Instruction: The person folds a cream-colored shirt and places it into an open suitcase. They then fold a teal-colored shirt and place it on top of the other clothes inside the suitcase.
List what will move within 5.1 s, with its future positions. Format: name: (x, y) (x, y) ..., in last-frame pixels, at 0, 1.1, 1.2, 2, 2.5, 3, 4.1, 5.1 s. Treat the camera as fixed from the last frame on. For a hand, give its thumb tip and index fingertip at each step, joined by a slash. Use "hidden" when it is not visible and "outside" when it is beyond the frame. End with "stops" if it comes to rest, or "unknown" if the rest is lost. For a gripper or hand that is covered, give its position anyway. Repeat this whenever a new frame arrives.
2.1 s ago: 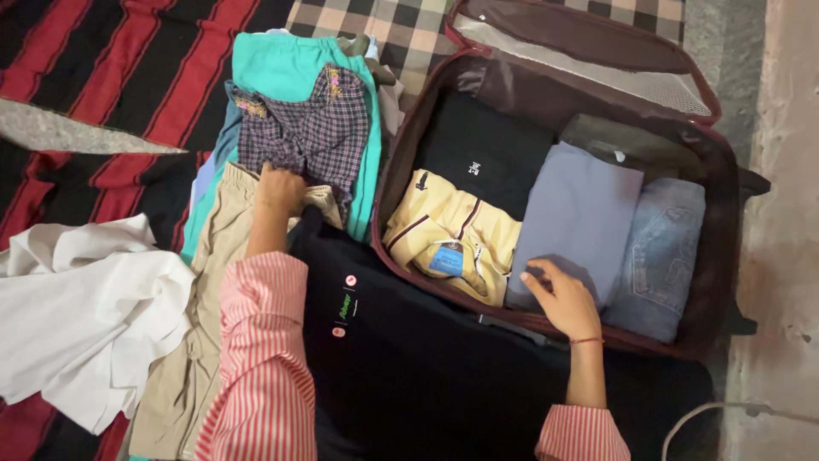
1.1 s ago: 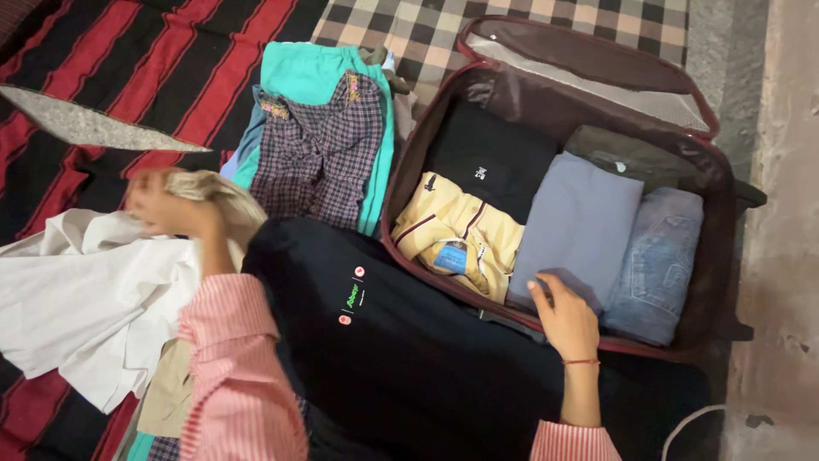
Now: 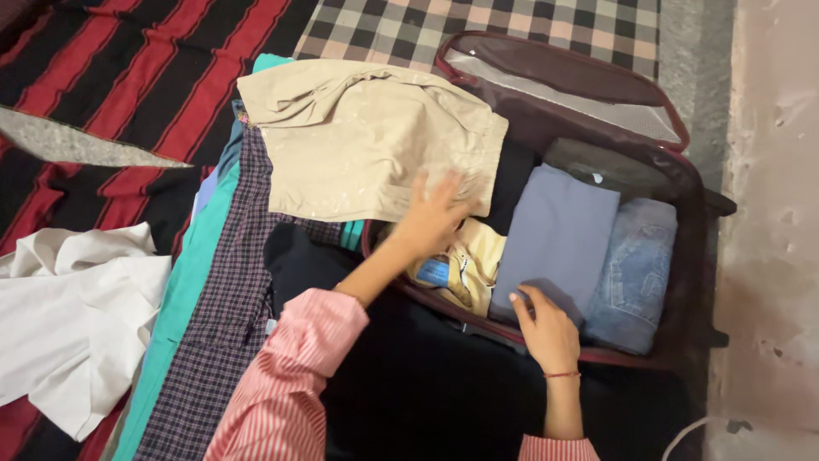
cream-colored garment: (371, 141) (389, 145) (389, 144) (529, 150) (543, 258) (531, 255) (567, 256) (568, 259)
left hand: (456, 236)/(476, 204) (321, 171)/(294, 186) (313, 167)/(296, 177) (372, 118)/(373, 103) (400, 236)/(392, 198) (448, 201)/(451, 180) (459, 204)/(447, 199) (455, 203)/(449, 200)
right hand: (515, 296)/(522, 288) (484, 195)/(492, 190) (486, 198)/(490, 196) (698, 181)/(714, 155) (686, 326)/(699, 310) (563, 240)/(572, 212) (507, 220)/(507, 209) (508, 220)/(509, 216)

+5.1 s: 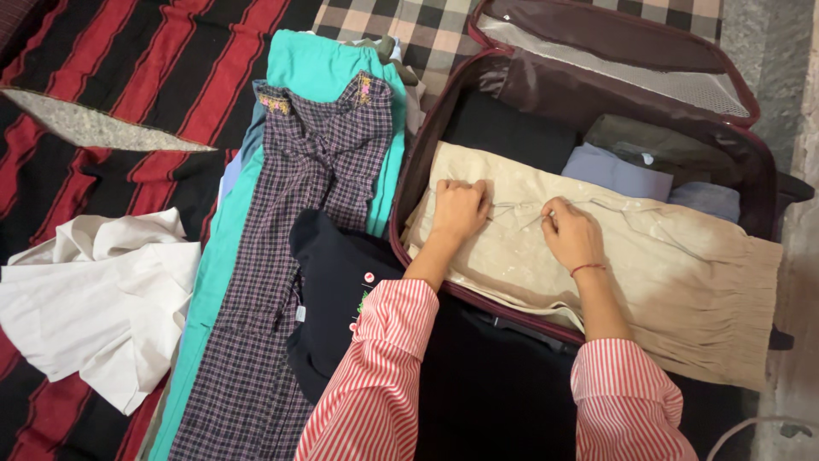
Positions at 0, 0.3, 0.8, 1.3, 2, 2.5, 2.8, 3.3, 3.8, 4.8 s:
cream-colored garment: (614, 262) (614, 263) (610, 260) (609, 260) (561, 259) (588, 262) (589, 268) (602, 276) (604, 274) (601, 217)
left hand: (488, 198)/(481, 194) (488, 199)/(480, 195) (485, 217)/(485, 190) (500, 194)/(498, 181) (486, 203)/(488, 190) (481, 216)/(485, 194) (457, 193)/(425, 169) (462, 202)/(465, 182) (475, 218)/(472, 198) (523, 229)/(517, 192)
right hand: (546, 218)/(548, 213) (546, 218)/(548, 213) (545, 218)/(550, 209) (545, 219)/(546, 213) (559, 239)/(560, 225) (727, 337)/(756, 342) (719, 339)/(751, 346) (721, 350)/(752, 350) (728, 347)/(757, 353) (733, 303)/(762, 301)

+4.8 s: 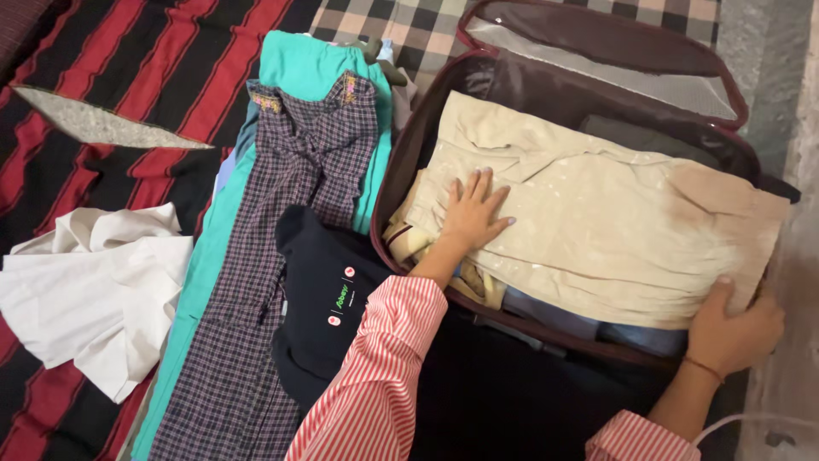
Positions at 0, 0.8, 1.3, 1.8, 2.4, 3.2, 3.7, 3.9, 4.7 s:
cream-colored garment: (589, 211) (596, 212) (587, 212) (540, 197) stops
left hand: (511, 222)/(506, 185) (510, 224)/(506, 188) (514, 228)/(508, 189) (513, 230)/(508, 194) (508, 231)/(507, 197) (506, 233)/(509, 203) (506, 232)/(509, 203) (505, 233)/(508, 204) (583, 224)/(565, 199)
right hand: (720, 299)/(750, 297) (710, 299)/(752, 298) (687, 270)/(744, 247) (562, 259)/(571, 234) (611, 254)/(641, 246) (586, 264)/(644, 257) (594, 263)/(642, 258) (593, 263)/(642, 257) (610, 251)/(637, 245)

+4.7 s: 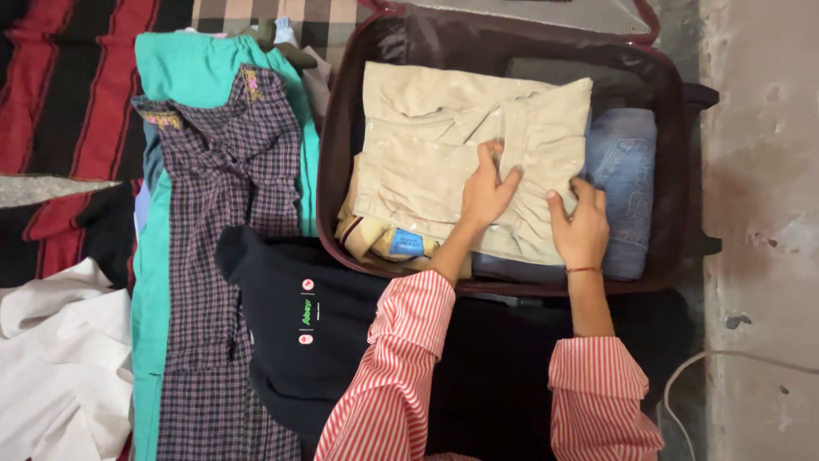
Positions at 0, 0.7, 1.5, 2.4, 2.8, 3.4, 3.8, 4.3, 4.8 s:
cream-colored garment: (467, 154) (453, 153) (458, 154) (410, 141) (407, 147) (419, 168) (420, 164) (416, 170) (412, 170)
left hand: (519, 168)/(497, 145) (491, 176)/(490, 132) (525, 198)/(505, 147) (383, 127)/(364, 125) (370, 123)/(354, 122) (376, 104)/(370, 119) (375, 85)/(386, 90) (373, 85)/(373, 100) (382, 89)/(363, 76)
right hand: (550, 191)/(575, 178) (528, 201)/(547, 203) (522, 224)/(532, 178) (383, 189)/(376, 168) (431, 159)/(442, 158) (443, 180)/(469, 155) (439, 181)/(461, 156) (448, 154)/(456, 166) (432, 170)/(442, 151)

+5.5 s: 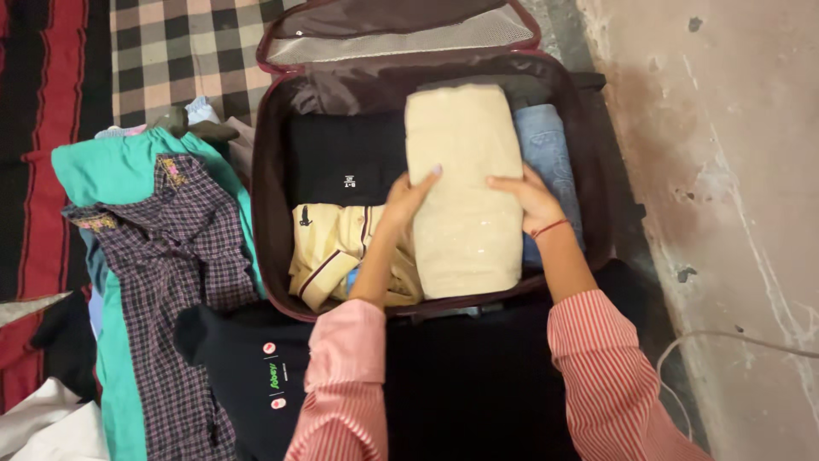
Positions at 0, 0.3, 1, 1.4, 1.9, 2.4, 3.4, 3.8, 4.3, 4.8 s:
cream-colored garment: (465, 192) (471, 200) (471, 198) (472, 203) (467, 210) stops
left hand: (441, 174)/(427, 172) (452, 204)/(434, 187) (456, 216)/(453, 211) (446, 198)/(438, 216) (438, 199)/(434, 234) (474, 202)/(432, 153) (509, 300)/(530, 268) (448, 162)/(440, 130) (440, 164)/(429, 138) (444, 161)/(429, 138)
right hand: (489, 183)/(487, 160) (490, 188)/(488, 170) (506, 262)/(512, 195) (460, 155)/(464, 125) (412, 124)/(426, 118) (455, 137)/(461, 97) (444, 159)/(455, 123) (450, 162)/(459, 119) (451, 156)/(463, 120) (448, 220)/(467, 163)

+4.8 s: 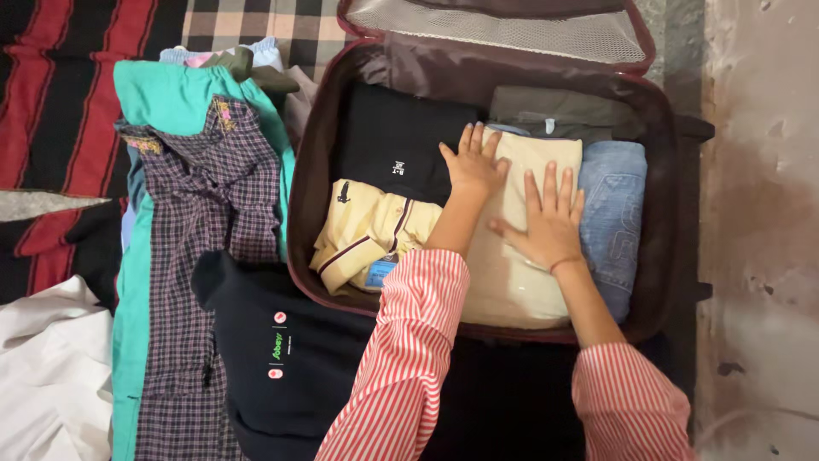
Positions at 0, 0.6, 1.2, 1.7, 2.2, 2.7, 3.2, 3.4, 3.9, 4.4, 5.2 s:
purple plaid garment: (183, 262) (183, 262) (183, 262) (183, 262) (183, 262) (183, 262) (183, 262) (183, 262) (189, 225) (115, 261) (78, 371)
left hand: (504, 161)/(495, 131) (503, 161)/(496, 129) (486, 258)/(480, 215) (477, 266)/(473, 229) (467, 266)/(463, 231) (469, 270)/(465, 238) (384, 235)/(374, 217) (272, 154)/(252, 134) (251, 167)/(241, 168) (34, 264)/(30, 264) (154, 347)/(134, 356)
right hand: (492, 226)/(530, 172) (472, 304)/(505, 226) (488, 265)/(506, 222) (497, 266)/(513, 224) (486, 276)/(509, 226) (491, 264)/(510, 228) (501, 251)/(517, 224) (499, 246)/(515, 222) (502, 240)/(518, 223) (505, 244)/(518, 225) (506, 246)/(517, 224)

